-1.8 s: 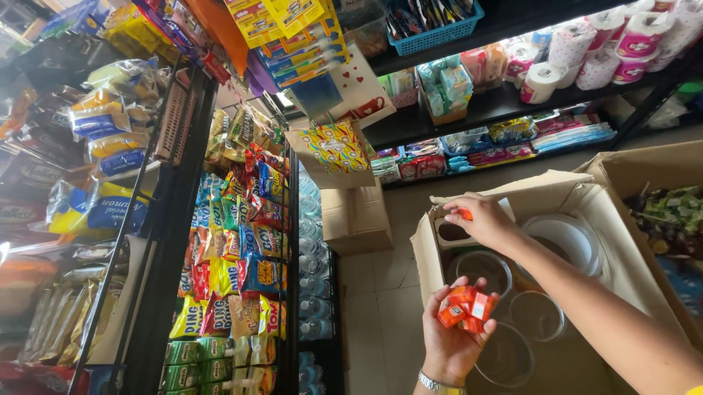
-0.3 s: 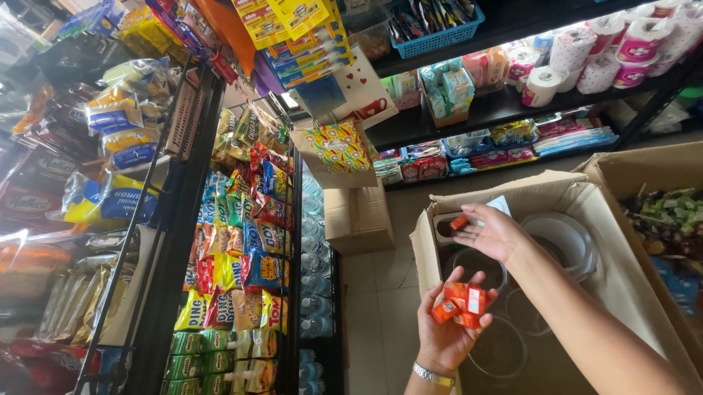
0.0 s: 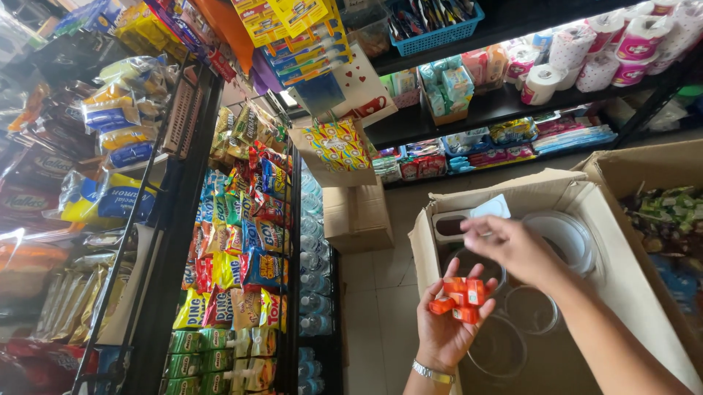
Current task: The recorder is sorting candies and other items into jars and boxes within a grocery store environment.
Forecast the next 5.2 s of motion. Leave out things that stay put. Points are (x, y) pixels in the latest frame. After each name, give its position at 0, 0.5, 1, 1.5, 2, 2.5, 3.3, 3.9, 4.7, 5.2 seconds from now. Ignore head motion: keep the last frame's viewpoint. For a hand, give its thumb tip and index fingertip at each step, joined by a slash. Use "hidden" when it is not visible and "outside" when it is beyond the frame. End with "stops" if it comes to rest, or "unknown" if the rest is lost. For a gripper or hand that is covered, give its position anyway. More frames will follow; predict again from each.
handful of orange wrapped candies: (459, 300) (458, 299) (461, 300) (457, 305) (459, 302) (456, 307) (456, 312) (459, 314) (455, 318) (443, 316)
left hand: (439, 278)/(457, 258) (440, 282)/(458, 258) (443, 286)/(459, 260) (447, 287)/(465, 265) (445, 286)/(459, 259) (447, 284)/(460, 258) (447, 287)/(466, 273) (439, 283)/(467, 263) (430, 280)/(461, 259) (429, 280)/(462, 256)
right hand: (469, 238)/(460, 228) (474, 283)/(475, 262) (454, 249)/(459, 240) (463, 287)/(457, 269) (469, 268)/(467, 251) (464, 254)/(468, 242) (464, 307)/(459, 286) (462, 237)/(464, 224) (453, 218)/(460, 207) (463, 329)/(462, 307)

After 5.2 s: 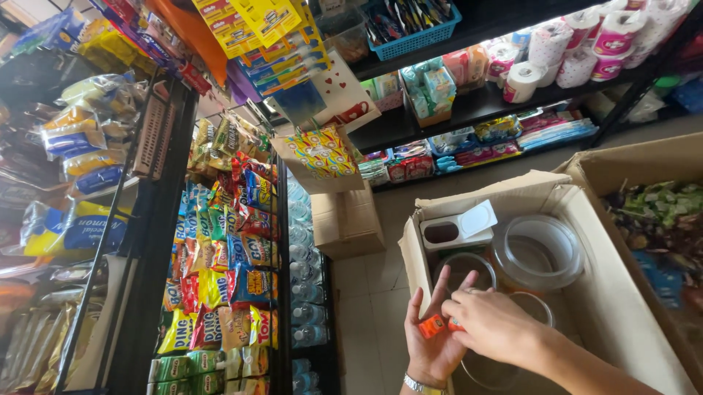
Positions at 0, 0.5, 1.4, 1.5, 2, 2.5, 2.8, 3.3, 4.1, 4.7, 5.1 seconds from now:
handful of orange wrapped candies: (434, 326) (434, 327) (448, 228) (444, 229) hidden hidden hidden hidden hidden hidden hidden
left hand: (418, 290)/(450, 263) (417, 289)/(450, 267) (413, 287)/(448, 264) (413, 287)/(448, 264) (451, 328)/(482, 302) (542, 363)/(585, 350) outside (678, 272)/(666, 269) (629, 291)/(626, 286) (647, 267)/(646, 270) (649, 286)/(646, 275)
right hand: (455, 338)/(453, 315) (435, 266)/(434, 250) (459, 220)/(448, 220) (462, 217)/(452, 219) (650, 261)/(623, 253) outside outside (693, 281)/(695, 285) outside outside outside

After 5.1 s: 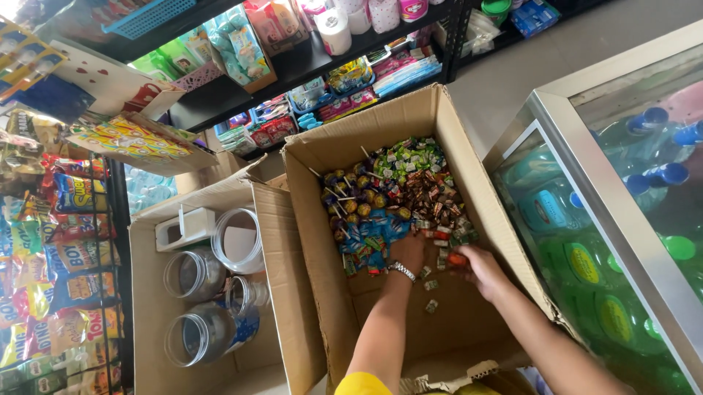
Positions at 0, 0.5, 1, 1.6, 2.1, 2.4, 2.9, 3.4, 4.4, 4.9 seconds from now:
few orange wrapped candies: hidden hidden hidden (415, 254) (314, 282) (175, 303) (113, 252) hidden hidden hidden
few orange wrapped candies: (457, 260) (461, 280) (466, 301) (444, 309) (399, 303) (334, 321) (322, 335) (404, 331) (145, 242) hidden
left hand: (421, 248)/(422, 237) (424, 269)/(408, 271) (427, 238)/(428, 232) (405, 243)/(423, 249) (280, 274)/(315, 246) (145, 297)/(180, 261) (118, 247)/(115, 250) (163, 226)/(160, 230) (124, 266)/(92, 244) (132, 274)/(101, 245)
right hand: (459, 252)/(455, 250) (438, 243)/(442, 235) (471, 281)/(461, 291) (439, 287)/(429, 294) (412, 275)/(380, 280) (351, 298)/(321, 292) (323, 313)/(308, 330) (429, 298)/(407, 311) (140, 252)/(148, 240) (144, 238)/(141, 229)

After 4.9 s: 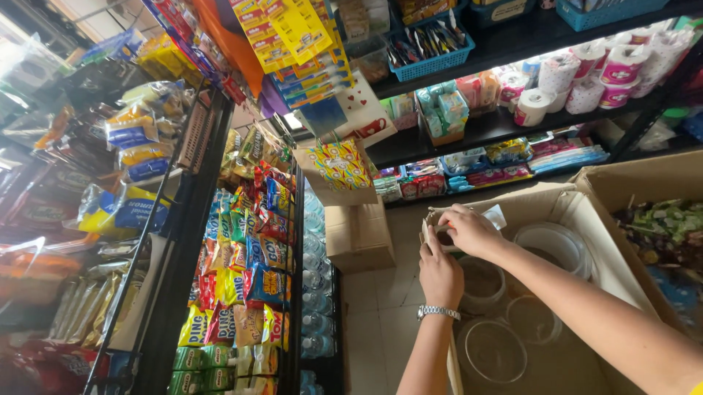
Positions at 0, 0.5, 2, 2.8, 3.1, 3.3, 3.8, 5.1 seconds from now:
small clear plastic jar: (533, 318) (540, 315) (572, 312) stops
handful of green-white candies: hidden hidden hidden hidden (673, 343) (673, 347) (656, 334) (538, 271)
handful of green-white candies: hidden hidden hidden (698, 340) (676, 342) (681, 346) (687, 348) (666, 284)
left hand: (447, 256)/(426, 225) (448, 253)/(428, 221) (679, 333)/(680, 325) (667, 339)/(663, 325) (658, 345)/(657, 326) (660, 349)/(666, 332) (670, 345)/(670, 337) (550, 283)/(546, 257)
right hand: (448, 229)/(445, 221) (565, 342)/(554, 338) (697, 383)/(685, 334) outside/(684, 322) (688, 365)/(667, 333) (691, 361)/(671, 338) (697, 370)/(674, 339) (642, 302)/(634, 285)

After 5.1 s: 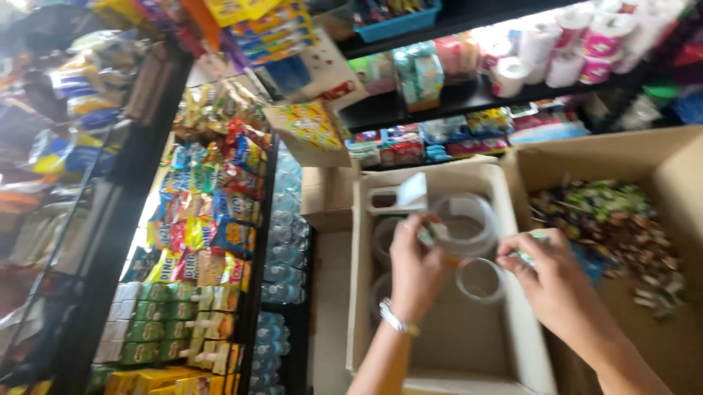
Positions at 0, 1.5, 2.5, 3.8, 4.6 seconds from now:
handful of green-white candies: (527, 250) (549, 310) (394, 178) hidden (398, 194)
left hand: (439, 243)/(437, 221) (389, 195)/(394, 179) (376, 211)/(371, 185) unknown
right hand: (507, 265)/(504, 250) (526, 303)/(533, 298) (384, 182)/(384, 173) (388, 159)/(394, 168) (421, 166)/(401, 193)

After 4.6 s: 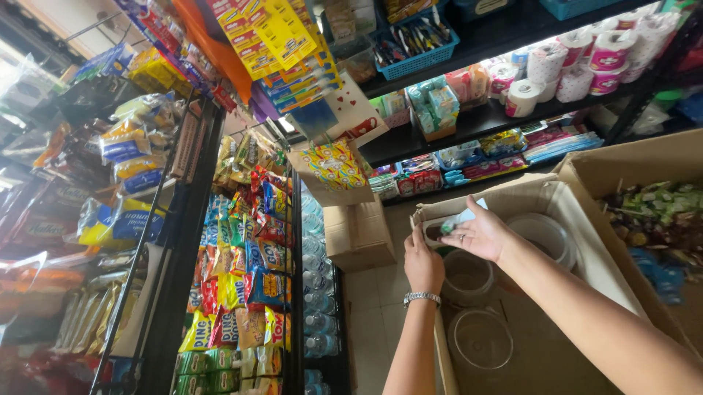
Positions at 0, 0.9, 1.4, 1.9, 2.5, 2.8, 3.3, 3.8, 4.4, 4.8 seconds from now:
handful of green-white candies: hidden hidden hidden hidden hidden hidden hidden (701, 331) (702, 321) outside
left hand: (425, 245)/(418, 222) (687, 244)/(686, 230) (693, 307)/outside outside outside outside outside (689, 326)/(687, 319) outside/(694, 303) outside
right hand: (471, 196)/(449, 226) outside outside/(702, 373) outside outside outside outside outside outside outside

